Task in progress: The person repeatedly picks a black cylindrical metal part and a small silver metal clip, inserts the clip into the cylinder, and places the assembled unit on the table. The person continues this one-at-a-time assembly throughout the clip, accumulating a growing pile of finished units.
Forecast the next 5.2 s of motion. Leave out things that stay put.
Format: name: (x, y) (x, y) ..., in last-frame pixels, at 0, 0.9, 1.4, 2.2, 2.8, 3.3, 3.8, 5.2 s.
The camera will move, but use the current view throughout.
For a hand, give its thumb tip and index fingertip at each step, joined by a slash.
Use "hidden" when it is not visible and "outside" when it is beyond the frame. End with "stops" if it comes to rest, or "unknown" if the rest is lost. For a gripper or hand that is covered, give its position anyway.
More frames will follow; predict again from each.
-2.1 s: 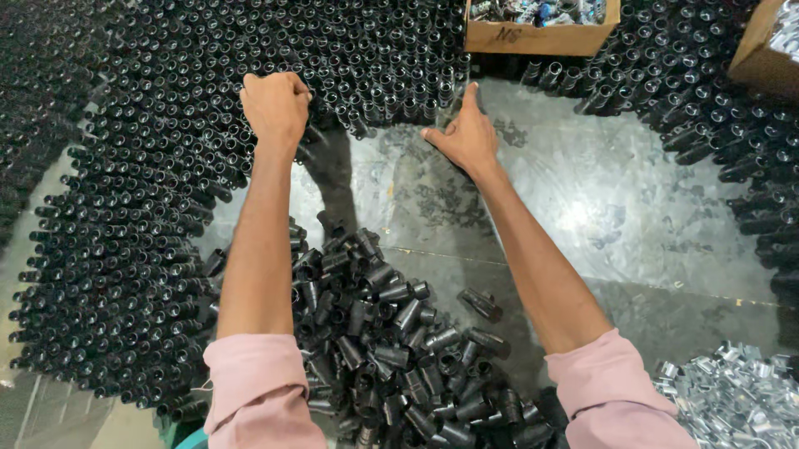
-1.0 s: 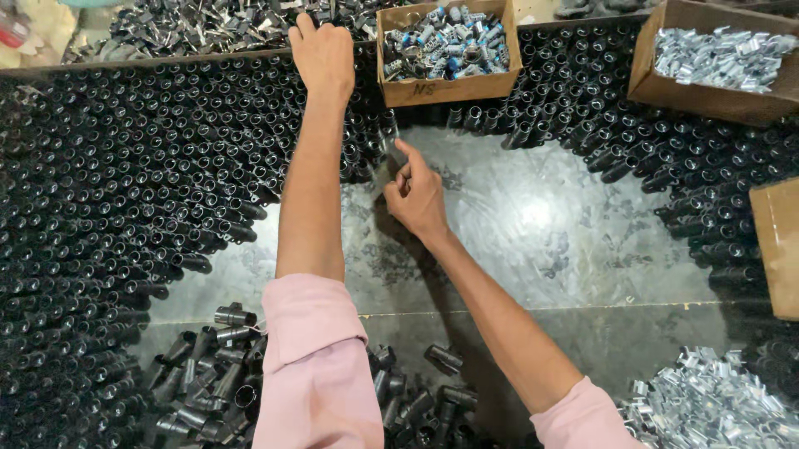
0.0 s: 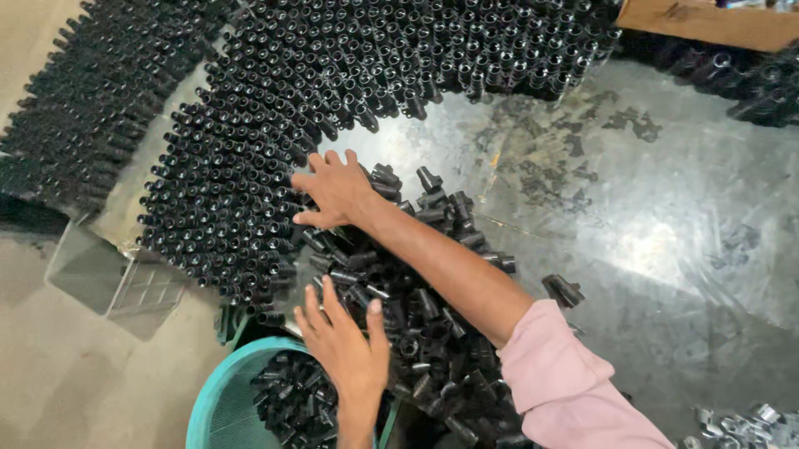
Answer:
black cylinder: hidden hidden hidden hidden (600, 200) (644, 166) (587, 413) (589, 423)
small silver clip: hidden hidden hidden hidden hidden (699, 394) (686, 395) (608, 419)
left hand: (377, 303)/(324, 281) (494, 403)/(430, 334) (316, 239)/(291, 227) (460, 405)/(394, 341) (568, 204)/(598, 192) (632, 176)/(645, 155) (595, 425)/(608, 414) (588, 434)/(605, 405)
right hand: (302, 224)/(303, 189) (422, 214)/(425, 186) (474, 215)/(488, 194) (472, 190)/(483, 170) (713, 443)/(743, 436) (682, 399)/(706, 388) (682, 398)/(692, 388) (603, 429)/(611, 420)

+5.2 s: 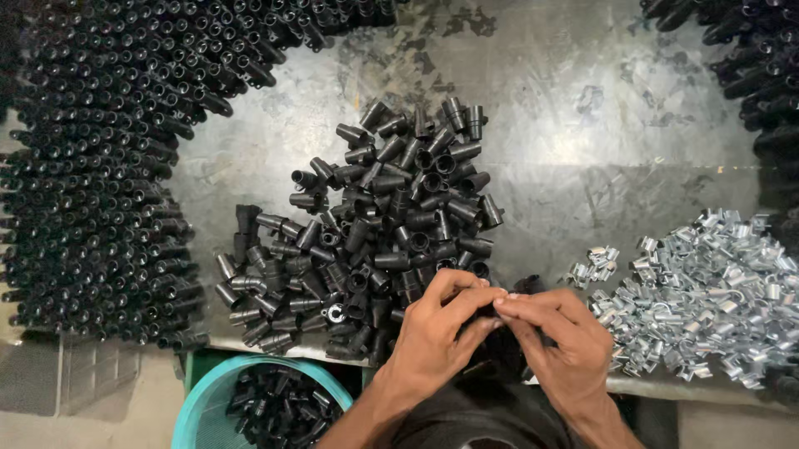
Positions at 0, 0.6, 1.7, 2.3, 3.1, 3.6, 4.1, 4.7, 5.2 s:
black cylinder: (489, 309) (502, 96) (499, 103) stops
black cylinder: hidden hidden (531, 233) (528, 163) stops
black cylinder: hidden hidden hidden hidden hidden (485, 260) (506, 256) (549, 121) (549, 121)
black cylinder: hidden hidden hidden hidden (495, 133) (495, 133) (495, 133) (509, 184) (524, 240)
small silver clip: hidden (580, 267) (542, 234) hidden hidden hidden hidden hidden hidden
small silver clip: hidden hidden hidden (603, 247) (594, 248) (503, 251) (515, 256) hidden hidden
small silver clip: hidden hidden hidden hidden hidden hidden hidden (582, 240) (539, 242)
left hand: (494, 320)/(497, 287) (509, 118)/(504, 80) (533, 249)/(536, 224) (445, 82)/(441, 63) (440, 121)/(448, 108) (483, 272)/(489, 243) (515, 267)/(511, 243) (494, 131)/(503, 121) (520, 252)/(542, 225)
right hand: (506, 310)/(507, 299) (571, 270)/(583, 264) (585, 260)/(598, 231) (594, 247)/(607, 239) (594, 248)/(596, 236) (514, 253)/(511, 239) (558, 272)/(567, 237) (582, 245)/(586, 234) (547, 250)/(550, 237)

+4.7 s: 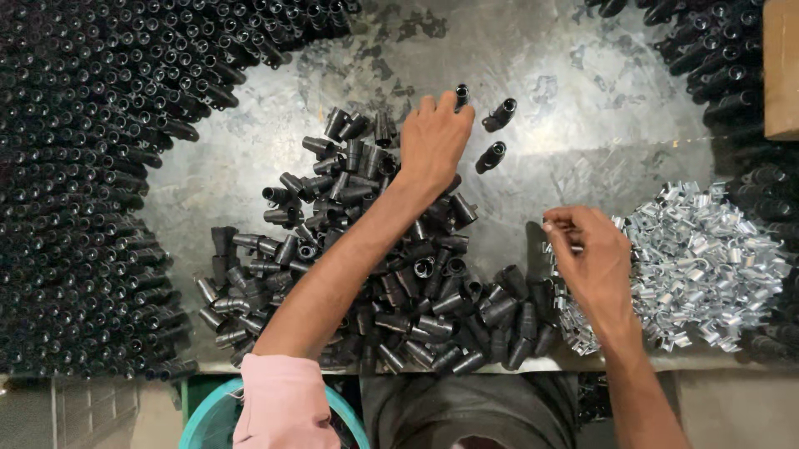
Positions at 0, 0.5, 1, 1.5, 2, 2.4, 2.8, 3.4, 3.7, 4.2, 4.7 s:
black cylinder: (470, 179) (487, 232) (462, 264) (421, 99) (427, 103) stops
black cylinder: hidden hidden hidden hidden (413, 156) (479, 247) (442, 225) (399, 88) stops
black cylinder: hidden hidden hidden hidden hidden hidden hidden hidden (407, 195) (457, 271) (429, 55)
small silver clip: (551, 224) (505, 231) hidden hidden hidden hidden hidden hidden hidden hidden hidden
small silver clip: hidden hidden hidden (553, 250) (550, 235) (495, 247) hidden hidden hidden hidden hidden
small silver clip: hidden hidden hidden hidden hidden hidden hidden (548, 240) (521, 247) (470, 270) hidden
left hand: (454, 127)/(461, 117) (486, 244)/(502, 215) (476, 275)/(478, 246) (430, 106)/(412, 80) (418, 175)/(427, 147) (476, 257)/(493, 229) (458, 235)/(451, 211) (346, 123)/(343, 101) (407, 197)/(413, 176) (469, 288)/(473, 260) (439, 59)/(431, 34)
right hand: (551, 230)/(554, 218) (514, 239)/(514, 226) (493, 289)/(481, 259) (543, 251)/(551, 240) (550, 242)/(552, 224) (510, 258)/(504, 239) (529, 248)/(529, 217) (544, 240)/(552, 232) (528, 248)/(531, 234) (480, 278)/(472, 260) (570, 243)/(576, 233)

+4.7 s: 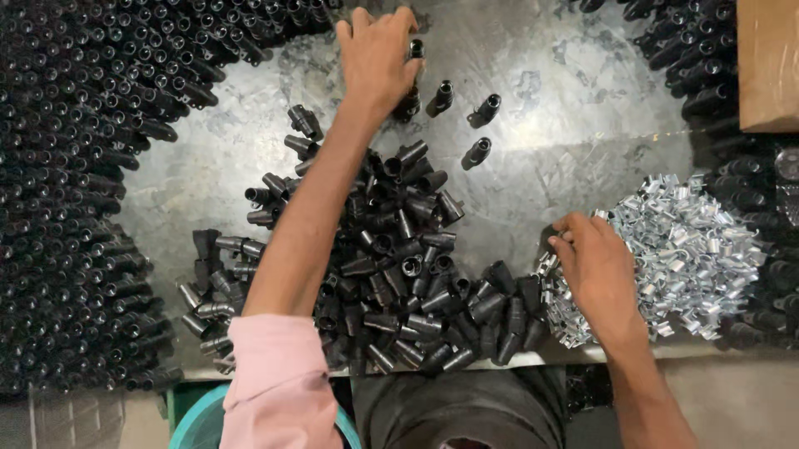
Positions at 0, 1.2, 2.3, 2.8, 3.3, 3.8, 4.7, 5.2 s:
black cylinder: hidden (468, 259) (462, 54) stops
black cylinder: hidden (457, 164) (456, 197) (474, 234) (452, 159) (447, 133) stops
black cylinder: hidden hidden hidden hidden hidden (433, 166) (478, 262) (475, 193)
black cylinder: hidden hidden hidden hidden hidden hidden (415, 162) (434, 191)
small silver clip: (556, 237) (486, 248) hidden hidden hidden hidden hidden hidden
small silver clip: hidden hidden (556, 231) (488, 231) (456, 158) hidden hidden hidden
small silver clip: hidden hidden hidden (550, 214) (550, 214) (547, 222) (486, 260) hidden
left hand: (424, 58)/(415, 32) (478, 272)/(478, 241) (460, 207)/(464, 183) (471, 248)/(481, 214) (456, 170)/(450, 151) (448, 179)/(437, 147) (486, 274)/(485, 247) (429, 179)/(442, 170)
right hand: (556, 240)/(562, 229) (491, 260)/(488, 244) (557, 234)/(559, 219) (497, 240)/(494, 225) (557, 228)/(561, 204) (535, 231)/(536, 210) (524, 259)/(513, 239) (554, 237)/(555, 222)

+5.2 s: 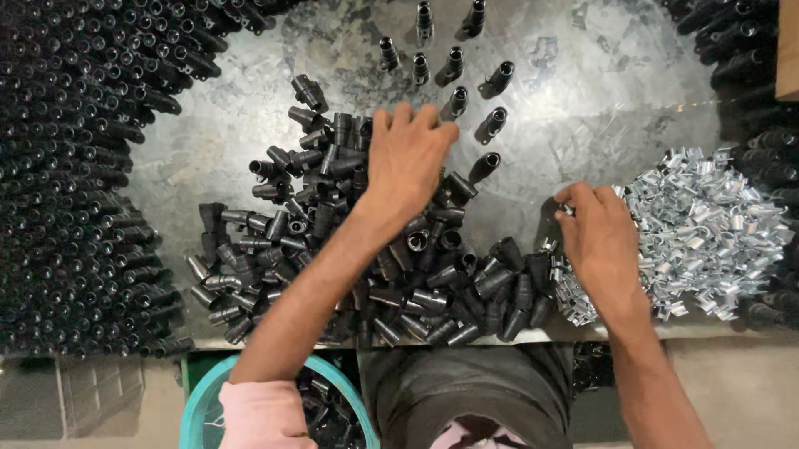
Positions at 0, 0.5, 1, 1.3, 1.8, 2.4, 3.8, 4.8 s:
black cylinder: (439, 163) (459, 195) (449, 185) (434, 128) stops
black cylinder: hidden hidden hidden hidden (399, 146) (464, 222) (502, 243) (467, 263)
small silver clip: (564, 207) (489, 208) hidden hidden hidden hidden hidden hidden
small silver clip: hidden hidden hidden (552, 234) (560, 210) (485, 234) (515, 233) (473, 259)
left hand: (435, 154)/(449, 144) (456, 207)/(454, 182) (461, 194)/(451, 172) (433, 137)/(417, 98) (406, 165)/(392, 140) (464, 234)/(462, 205) (501, 258)/(504, 223) (479, 264)/(468, 238)
right hand: (564, 214)/(566, 198) (499, 210)/(494, 196) (525, 230)/(528, 210) (550, 240)/(560, 230) (559, 213)/(556, 198) (495, 216)/(497, 201) (532, 246)/(523, 227) (521, 273)/(512, 242)

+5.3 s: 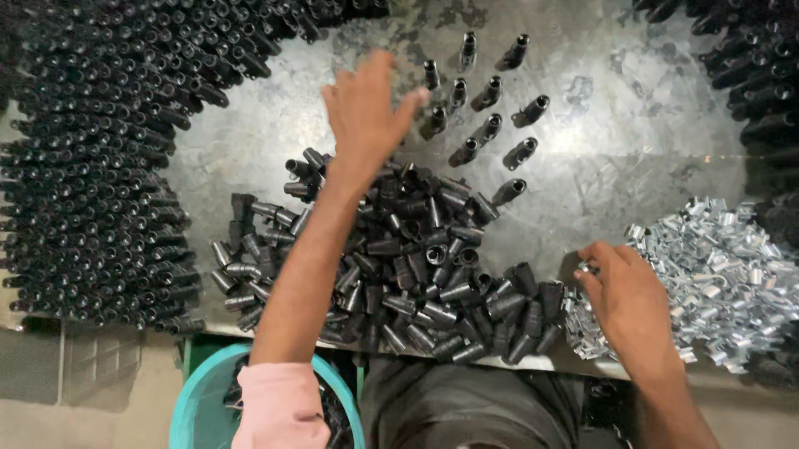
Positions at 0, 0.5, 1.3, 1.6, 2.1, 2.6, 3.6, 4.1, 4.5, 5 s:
black cylinder: (375, 150) (403, 201) (449, 300) (393, 86) (403, 79) stops
black cylinder: hidden hidden (385, 142) (390, 140) (396, 135) (468, 238) (438, 72) (438, 34) stops
black cylinder: hidden hidden hidden hidden hidden (375, 135) hidden hidden (451, 233) (500, 264)
small silver clip: (584, 266) (531, 262) (468, 294) hidden hidden hidden hidden hidden hidden hidden
small silver clip: hidden hidden hidden hidden (572, 250) (498, 237) hidden hidden hidden hidden
small silver clip: hidden hidden hidden hidden hidden hidden hidden (587, 253) (593, 231) (578, 240)
left hand: (416, 99)/(387, 72) (399, 210)/(412, 185) (461, 309)/(461, 282) (400, 99)/(394, 78) (412, 150)/(397, 136) (473, 250)/(476, 219) (449, 91)/(441, 66) (383, 135)/(371, 110) (443, 238)/(462, 216) (505, 277)/(507, 248)
right hand: (578, 276)/(585, 256) (541, 267)/(537, 250) (484, 308)/(474, 280) (586, 269)/(606, 255) (564, 258)/(567, 244) (498, 243)/(500, 223) (614, 254)/(613, 234) (585, 256)/(588, 242) (602, 236)/(594, 211) (592, 244)/(582, 230)

